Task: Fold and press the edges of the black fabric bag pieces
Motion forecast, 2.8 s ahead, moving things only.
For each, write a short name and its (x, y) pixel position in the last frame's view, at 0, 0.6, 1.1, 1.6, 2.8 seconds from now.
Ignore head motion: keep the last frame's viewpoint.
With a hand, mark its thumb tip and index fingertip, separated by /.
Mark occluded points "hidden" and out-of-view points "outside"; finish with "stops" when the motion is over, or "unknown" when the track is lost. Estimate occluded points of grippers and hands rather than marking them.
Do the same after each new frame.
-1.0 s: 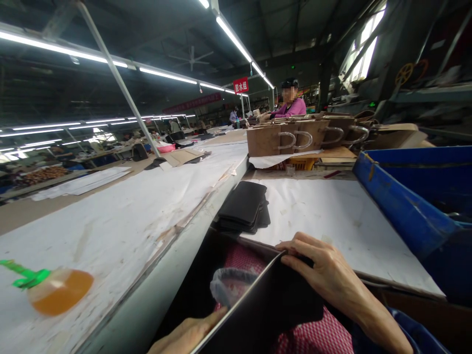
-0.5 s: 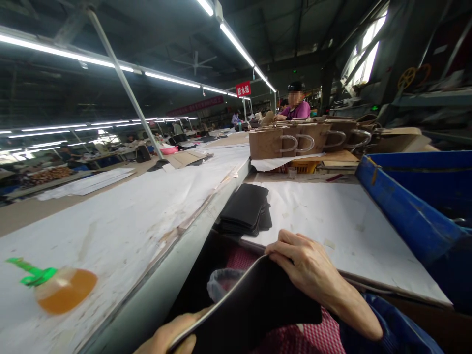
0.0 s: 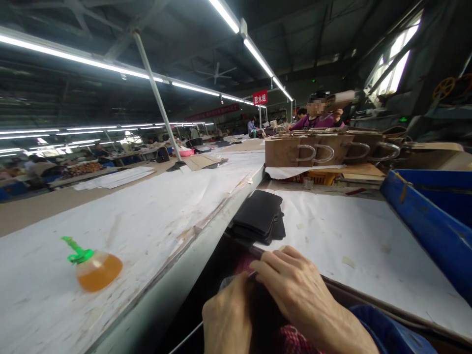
black fabric bag piece: (262, 317) (267, 303) (271, 310) (275, 308) (239, 314)
left hand: (243, 284)/(250, 276) (227, 303)/(238, 281) unknown
right hand: (260, 272)/(258, 280) (283, 259)/(287, 271) (286, 264)/(295, 282) (287, 261)/(297, 281) (254, 298)/(254, 292)

